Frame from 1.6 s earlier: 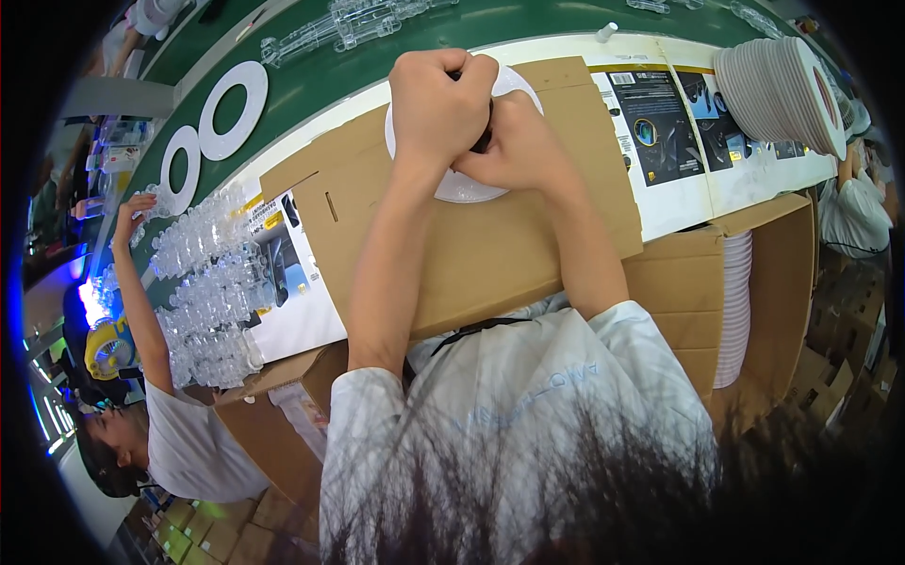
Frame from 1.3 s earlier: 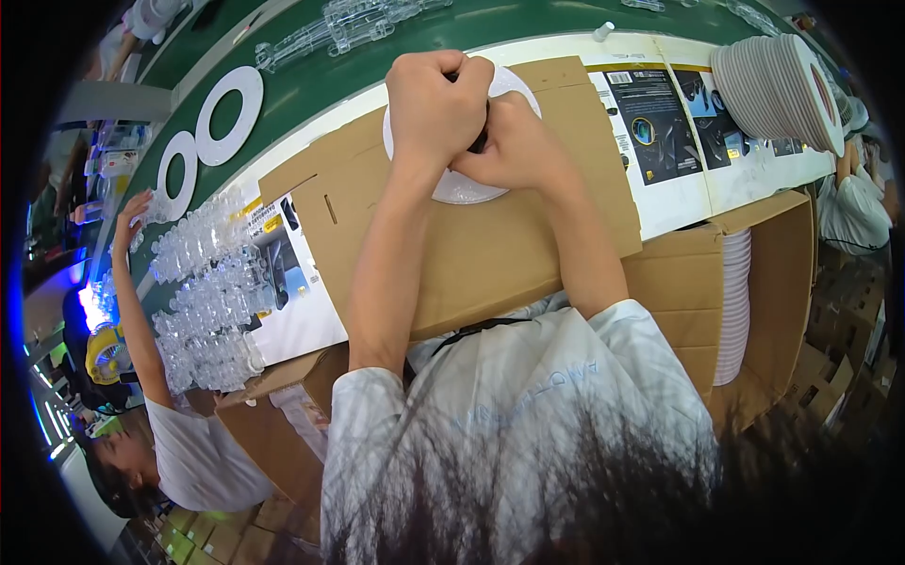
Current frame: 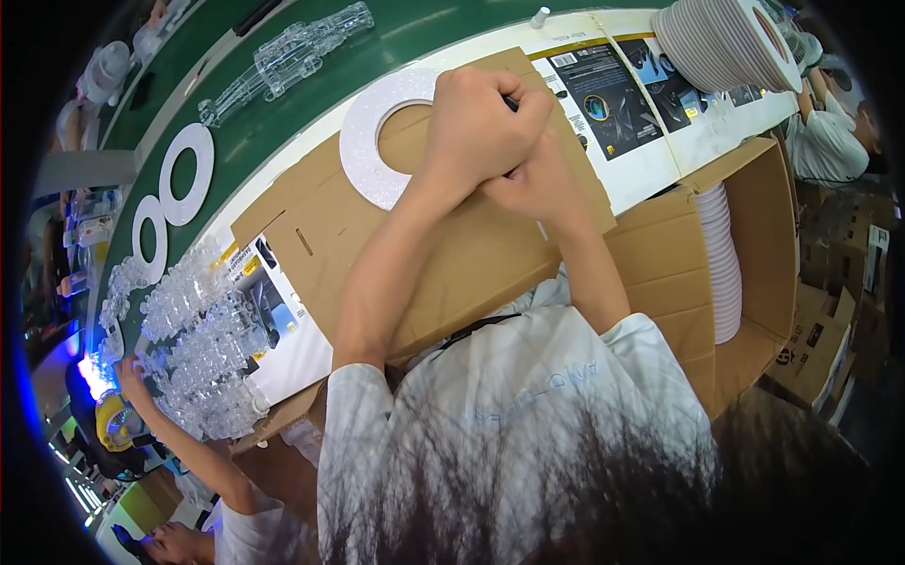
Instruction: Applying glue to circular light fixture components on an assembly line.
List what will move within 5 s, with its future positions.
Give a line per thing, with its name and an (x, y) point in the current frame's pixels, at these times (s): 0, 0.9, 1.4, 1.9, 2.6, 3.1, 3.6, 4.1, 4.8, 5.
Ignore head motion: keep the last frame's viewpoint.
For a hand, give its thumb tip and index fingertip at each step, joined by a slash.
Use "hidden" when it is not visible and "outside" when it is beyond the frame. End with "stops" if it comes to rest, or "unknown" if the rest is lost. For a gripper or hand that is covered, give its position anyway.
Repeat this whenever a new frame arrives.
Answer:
black glue bottle: (511, 107) (514, 111) (517, 107) (577, 110) (563, 109) (557, 107) (552, 111) (548, 114) (539, 80) (495, 29)
flat white ring: (406, 138) (406, 138) (406, 138) (406, 138) (406, 138) (418, 137) (412, 18) (393, 12) outside outside
left hand: (528, 98)/(507, 119) (535, 101)/(528, 111) (536, 100)/(529, 111) (457, 54)/(449, 20) (332, 66)/(315, 36) (398, 107)/(380, 77) (383, 7)/outside outside (532, 33)/(532, 11) (542, 28)/(515, 19)
right hand: (474, 169)/(484, 161) (488, 165)/(492, 139) (486, 159)/(494, 143) (557, 123)/(530, 102) (559, 113)/(531, 100) (554, 117)/(526, 105) (558, 115)/(517, 111) (555, 123)/(518, 118) (500, 80)/(513, 56) (461, 60)/(472, 39)

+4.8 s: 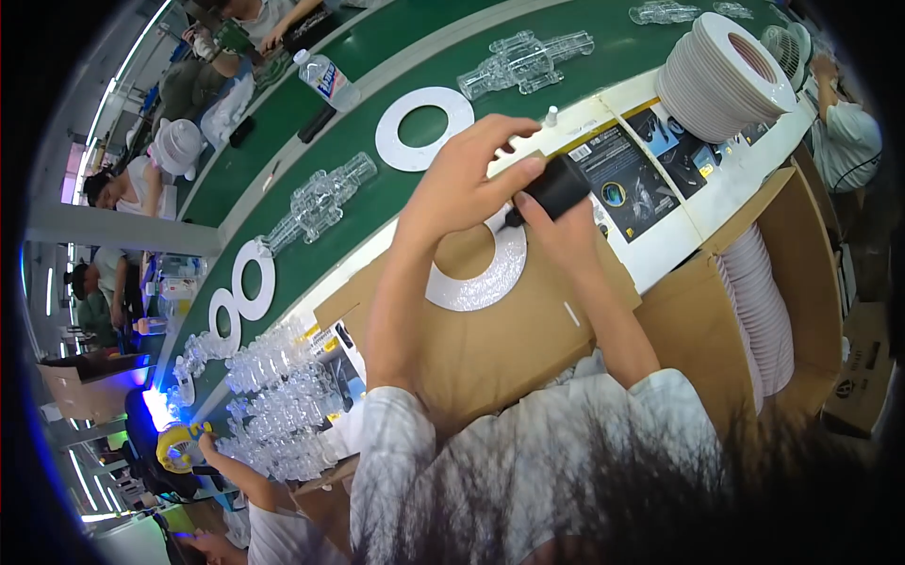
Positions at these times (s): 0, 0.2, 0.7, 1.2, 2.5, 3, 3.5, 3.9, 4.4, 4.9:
black glue bottle: (553, 189) (508, 151) (505, 164) (508, 164) (514, 164) (517, 162) (510, 157) (509, 157) (531, 174) (527, 177)
left hand: (530, 157)/(530, 134) (540, 148)/(521, 141) (513, 139)/(502, 150) (514, 139)/(503, 150) (518, 140)/(510, 150) (520, 145)/(516, 150) (514, 138)/(507, 144) (509, 138)/(504, 145) (539, 190)/(539, 164) (532, 197)/(523, 186)
right hand: (521, 196)/(530, 171) (488, 181)/(496, 159) (483, 189)/(492, 187) (486, 189)/(492, 185) (502, 188)/(513, 185) (506, 186)/(508, 163) (495, 180)/(504, 174) (497, 181)/(505, 178) (509, 197)/(513, 177) (513, 205)/(509, 184)

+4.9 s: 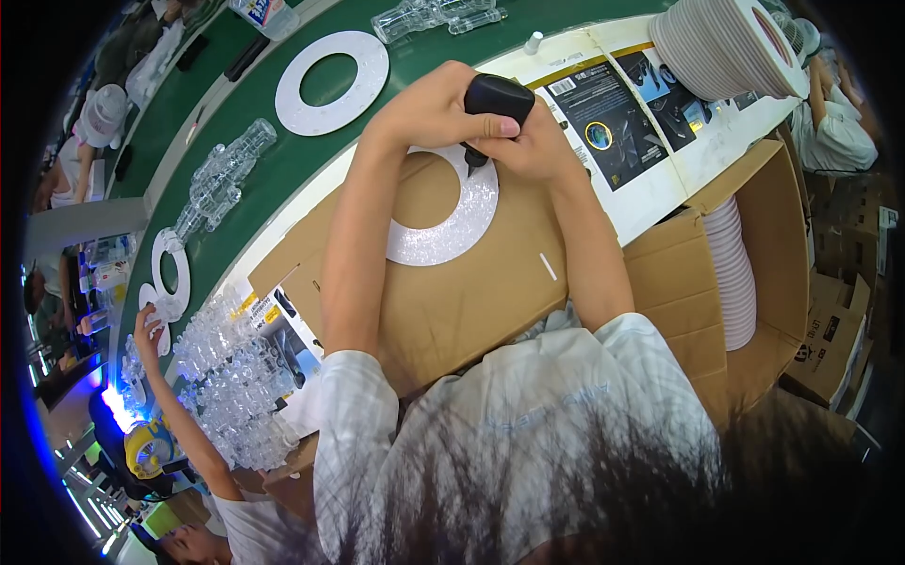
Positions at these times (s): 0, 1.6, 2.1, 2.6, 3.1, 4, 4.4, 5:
black glue bottle: (495, 109) (485, 117) (507, 118) (504, 119) (516, 113) (513, 111) (504, 121) (494, 147)
left hand: (502, 133)/(489, 119) (503, 136)/(476, 129) (529, 139)/(499, 126) (520, 139)/(499, 131) (536, 135)/(507, 125) (528, 132)/(502, 116) (518, 146)/(487, 128) (512, 169)/(467, 161)
right hand: (476, 141)/(471, 117) (467, 151)/(460, 123) (488, 152)/(494, 103) (491, 156)/(479, 118) (496, 151)/(491, 108) (498, 150)/(492, 114) (482, 165)/(478, 125) (470, 182)/(468, 154)

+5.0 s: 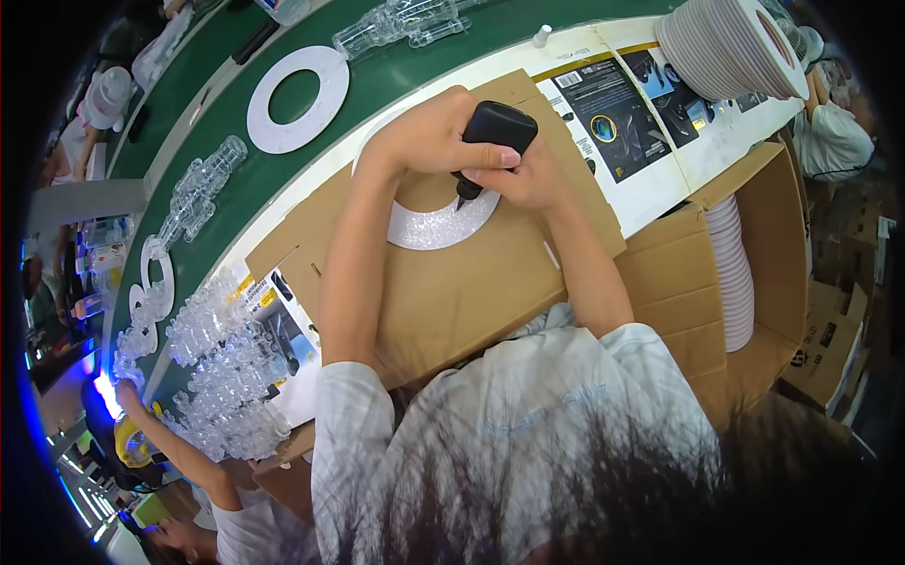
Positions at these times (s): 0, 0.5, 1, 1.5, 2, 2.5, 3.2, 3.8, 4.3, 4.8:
black glue bottle: (495, 137) (488, 139) (487, 143) (494, 149) (491, 158) (490, 158) (463, 177) (469, 178) (485, 164) (468, 159)
left hand: (511, 160)/(467, 150) (505, 160)/(463, 151) (497, 177)/(474, 151) (503, 179)/(473, 158) (505, 186)/(469, 173) (502, 187)/(466, 173) (468, 206)/(441, 189) (460, 210)/(446, 191) (481, 200)/(448, 180) (479, 193)/(436, 178)

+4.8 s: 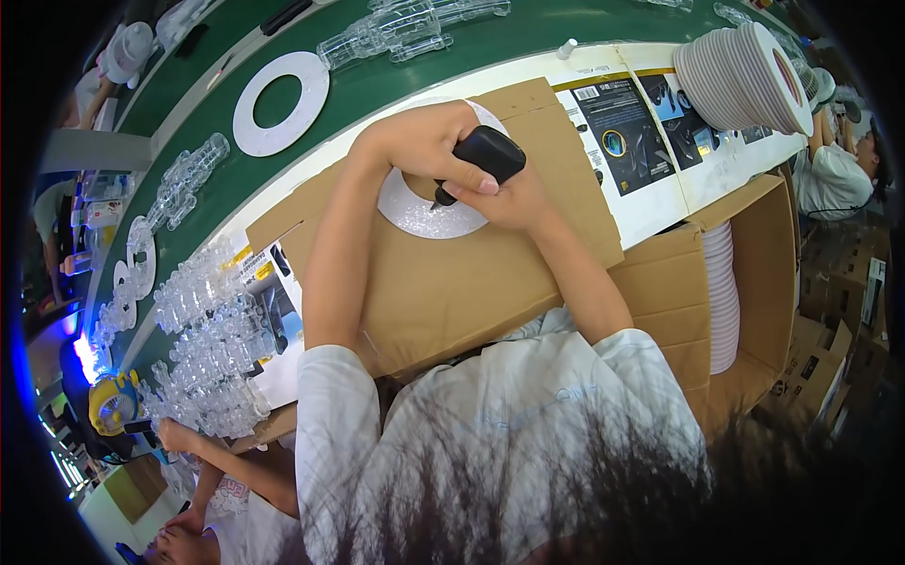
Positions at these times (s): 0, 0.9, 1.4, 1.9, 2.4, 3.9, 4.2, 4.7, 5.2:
black glue bottle: (485, 157) (517, 147) (590, 159) (578, 176) (581, 165) (605, 164) (614, 162) (607, 156) (489, 139)
flat white ring: (444, 168) (444, 168) (436, 164) outside outside stops
small stack of white rings: (775, 78) (775, 78) (775, 78) (775, 78) (775, 78) (464, 48) (420, 178) (424, 189) (416, 201)
left hand: (493, 192)/(451, 171) (481, 152)/(457, 131) (419, 131)/(409, 102) outside outside (403, 192)/(521, 66) (413, 247)/(468, 193) (409, 241)/(455, 175) (525, 153)/(485, 111)
right hand: (449, 187)/(454, 165) (485, 169)/(493, 140) (593, 155)/(558, 151) (586, 174)/(539, 169) (588, 158)/(552, 156) (623, 160)/(586, 147) (630, 158)/(592, 145) (617, 148)/(579, 139) (425, 194)/(427, 154)

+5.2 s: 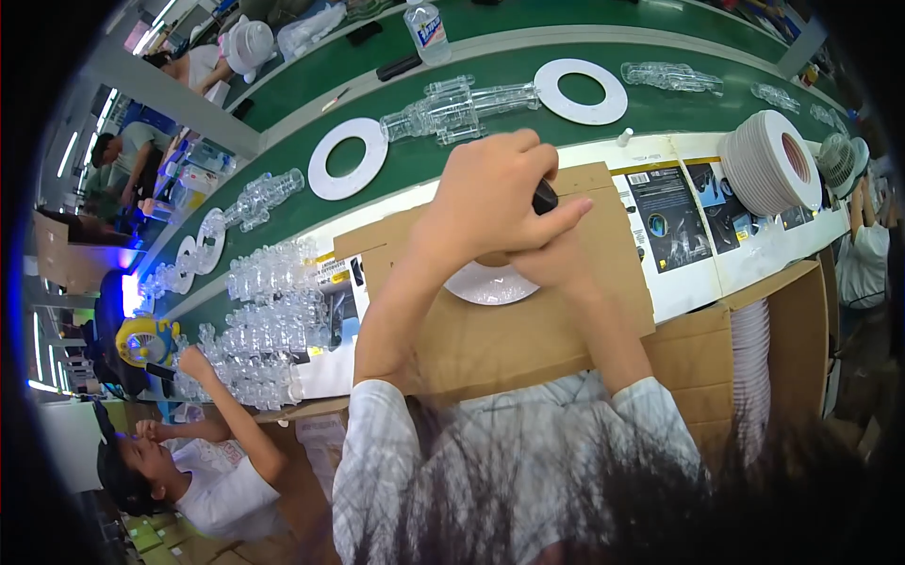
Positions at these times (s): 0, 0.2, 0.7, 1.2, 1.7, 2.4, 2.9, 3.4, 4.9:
black glue bottle: (544, 198) (534, 204) (518, 207) (532, 210) (531, 216) hidden hidden (574, 210) (562, 212)
left hand: (569, 206)/(543, 174) (550, 200)/(520, 199) (519, 202)/(503, 204) (533, 206)/(514, 206) (529, 212)/(505, 213) (525, 214)/(507, 214) (550, 200)/(524, 203) (569, 204)/(547, 201) (562, 204)/(540, 203)
right hand: (491, 238)/(498, 207) (481, 251)/(482, 216) (472, 251)/(472, 214) (478, 255)/(478, 219) (476, 266)/(473, 235) (476, 265)/(477, 225) (486, 257)/(493, 212) (508, 253)/(517, 216) (500, 261)/(514, 222)

